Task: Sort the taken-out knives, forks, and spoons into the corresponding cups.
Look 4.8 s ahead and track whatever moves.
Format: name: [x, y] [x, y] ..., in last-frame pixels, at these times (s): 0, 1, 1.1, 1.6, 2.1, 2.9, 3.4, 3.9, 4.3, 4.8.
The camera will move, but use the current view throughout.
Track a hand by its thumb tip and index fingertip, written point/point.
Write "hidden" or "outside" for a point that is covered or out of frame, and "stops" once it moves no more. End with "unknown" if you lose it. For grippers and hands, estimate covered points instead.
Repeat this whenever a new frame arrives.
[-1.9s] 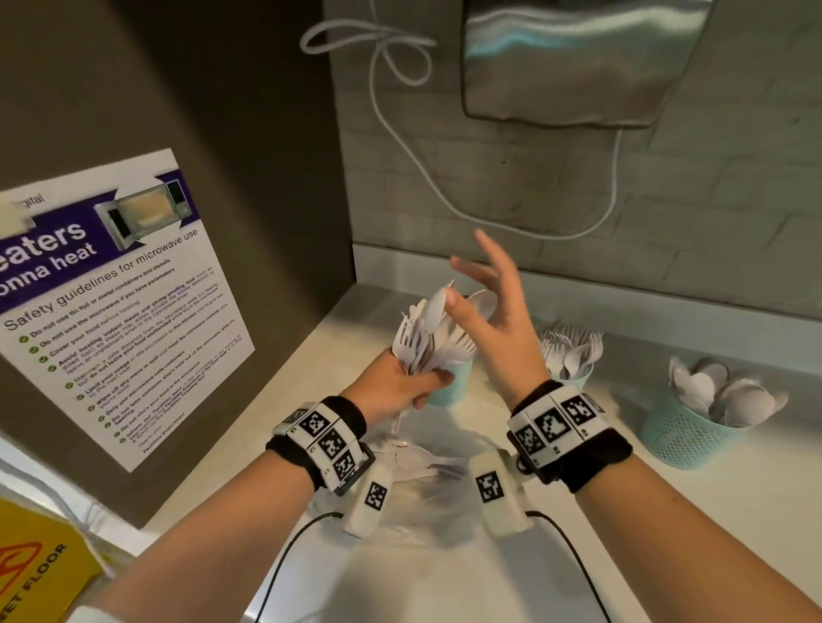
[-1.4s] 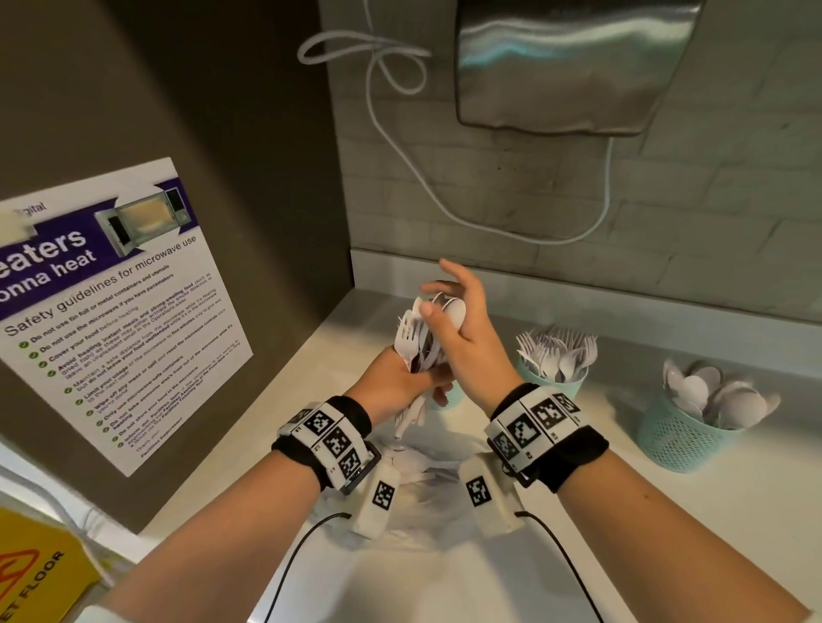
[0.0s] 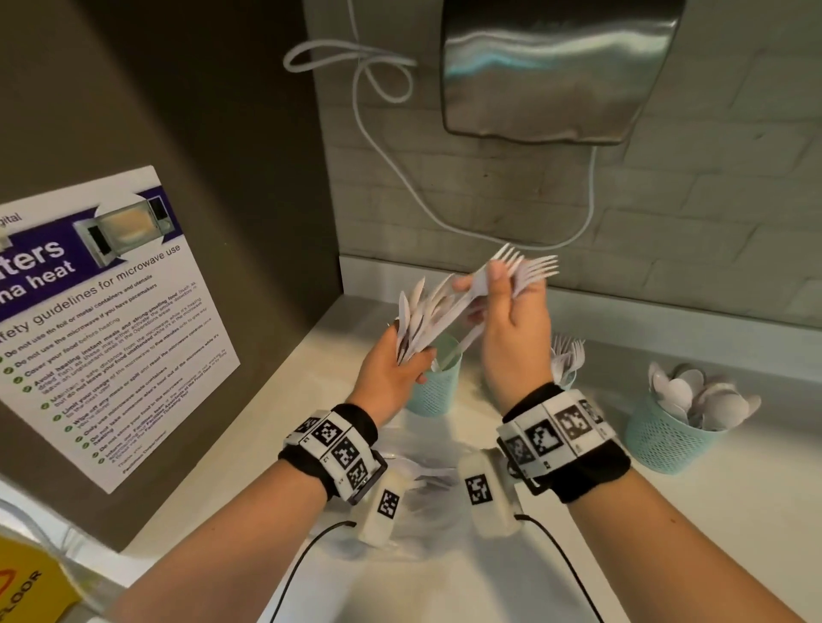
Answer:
bunch of white plastic cutlery: [419, 324] [428, 335] [444, 335] [501, 320] [512, 342] [512, 344] [499, 334] [496, 325] [519, 333] [579, 338]
bunch of white plastic forks: [498, 289] [521, 318] [516, 336] [632, 331] [591, 349] [582, 364] [568, 359] hidden hidden hidden
left hand: [431, 346]/[430, 327] [453, 350]/[464, 344] [467, 351]/[476, 348] [521, 339]/[511, 338] [533, 370]/[512, 351] [530, 367]/[513, 351] [522, 352]/[508, 336] [525, 336]/[512, 331] [550, 346]/[535, 340] [613, 337]/[603, 348]
right hand: [494, 263]/[475, 276] [486, 301]/[488, 308] [473, 323]/[474, 337] [595, 311]/[585, 329] [558, 333]/[573, 352] [562, 346]/[576, 354] [546, 337]/[574, 307] [552, 336]/[562, 302] [586, 306]/[587, 263] [607, 378]/[620, 319]

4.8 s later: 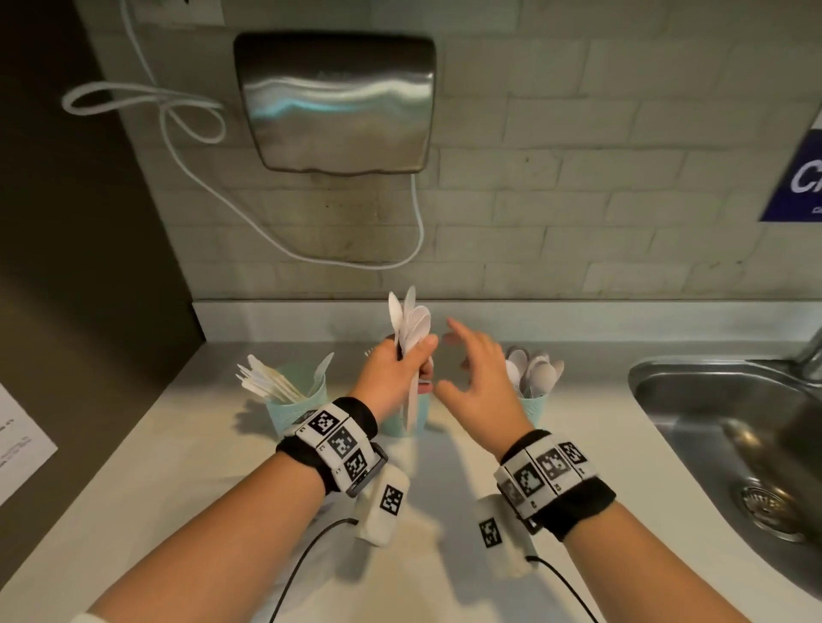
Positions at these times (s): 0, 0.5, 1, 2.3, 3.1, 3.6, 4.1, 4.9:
bunch of white plastic cutlery: [411, 342] [531, 344] [563, 340] [514, 375] hidden hidden hidden hidden
small bunch of white plastic cutlery, mostly spoons: hidden hidden hidden hidden [267, 531] [267, 531] [261, 520] [268, 514]
clear plastic bag: [262, 519] [262, 519] [262, 519] [262, 519] [253, 559] [253, 563] [253, 538] [257, 538]
left hand: [436, 336]/[433, 347] [566, 346]/[557, 354] [511, 401]/[504, 369] [507, 380]/[502, 368] [239, 545]/[245, 534] [217, 559]/[215, 533] [200, 571]/[224, 484] [223, 562]/[194, 503]
right hand: [430, 372]/[438, 319] [513, 378]/[498, 359] [530, 355]/[541, 364] [523, 354]/[522, 329] [307, 523]/[286, 523] [314, 521]/[332, 510] [265, 555]/[293, 502] [256, 539]/[294, 521]

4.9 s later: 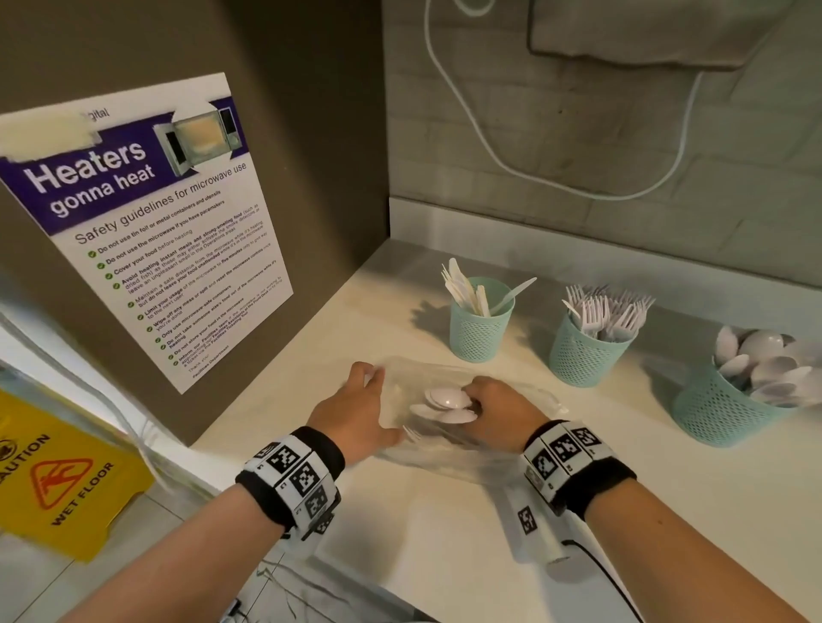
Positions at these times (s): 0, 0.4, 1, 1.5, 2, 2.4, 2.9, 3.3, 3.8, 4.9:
small bunch of white plastic cutlery, mostly spoons: [455, 406] [453, 420] [505, 302] [490, 286] [451, 268] [454, 265] [486, 261] [548, 268] [575, 275] outside
cream plastic knife: hidden hidden [480, 302] [471, 293] [520, 266] [478, 300] hidden hidden hidden hidden
white plastic fork: hidden hidden hidden hidden hidden hidden [473, 272] [555, 274] [630, 308] hidden
clear plastic bag: [437, 421] [431, 429] [456, 422] stops
left hand: [403, 428]/[383, 371] [376, 440]/[375, 379] [506, 361]/[500, 339] [488, 324]/[498, 316] [471, 280]/[464, 284] [443, 269]/[461, 286] [486, 303]/[489, 275] [567, 309]/[549, 288] [566, 286]/[570, 298] [741, 395]/[735, 372]
right hand: [436, 422]/[464, 420] [442, 440]/[471, 436] [484, 298]/[453, 306] [486, 275]/[503, 271] [537, 233]/[536, 221] [497, 287]/[497, 302] [478, 268]/[495, 264] [571, 272]/[568, 258] [655, 291]/[643, 301] outside/[810, 348]

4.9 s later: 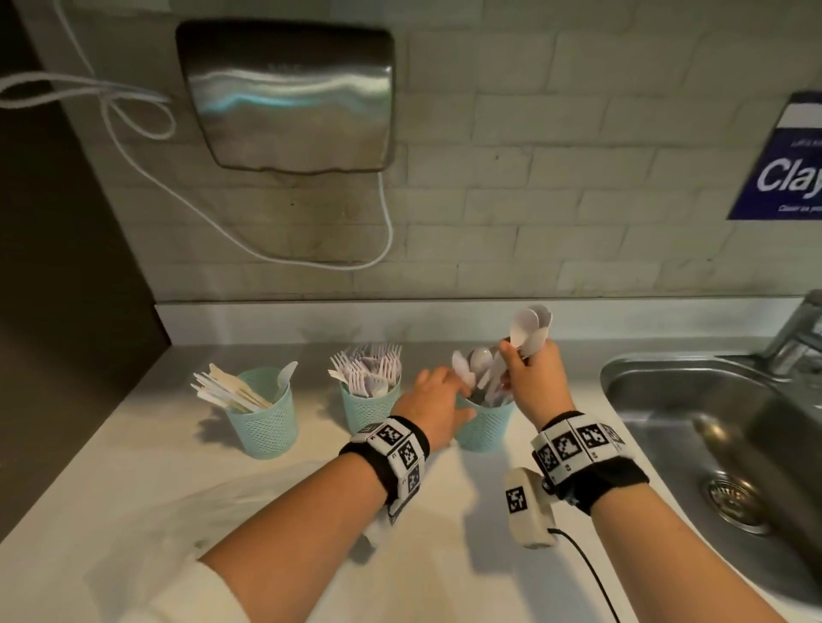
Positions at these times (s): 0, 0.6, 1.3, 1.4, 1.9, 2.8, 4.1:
small bunch of white plastic cutlery, mostly spoons: [520, 349] [501, 374] hidden hidden hidden hidden hidden
few white plastic forks and spoons: hidden hidden hidden hidden [242, 562] [247, 461] [388, 343]
clear plastic bag: [199, 540] [199, 540] [199, 540] [199, 540] [193, 578] [192, 565] [196, 528]
left hand: [473, 408]/[470, 389] [473, 399]/[471, 391] [348, 436]/[352, 437] [284, 469]/[293, 471] [191, 616]/[193, 523] [200, 602]/[208, 557] [325, 412]/[352, 392]
right hand: [501, 343]/[503, 356] [480, 376]/[506, 329] [385, 417]/[365, 413] [333, 454]/[304, 449] [285, 560]/[268, 507] [250, 482]/[245, 486] [375, 356]/[375, 358]

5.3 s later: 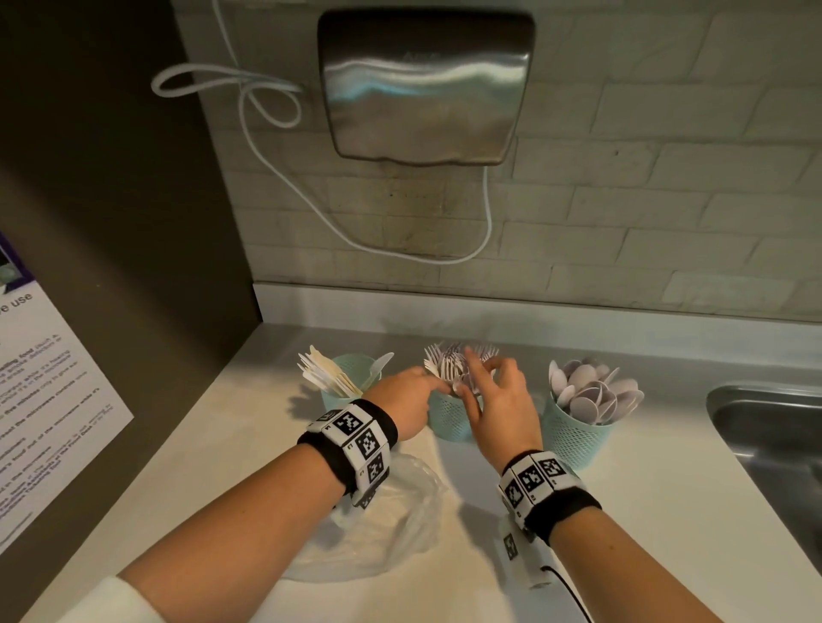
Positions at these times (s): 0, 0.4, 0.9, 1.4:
few white plastic forks and spoons: [473, 375] [505, 365] [623, 370] [605, 398]
left hand: [426, 402]/[454, 386] [518, 342]/[540, 323] [569, 420]/[569, 405] [569, 414]/[573, 408]
right hand: [457, 387]/[465, 351] [493, 379]/[501, 345] [619, 372]/[640, 334] [596, 422]/[610, 385]

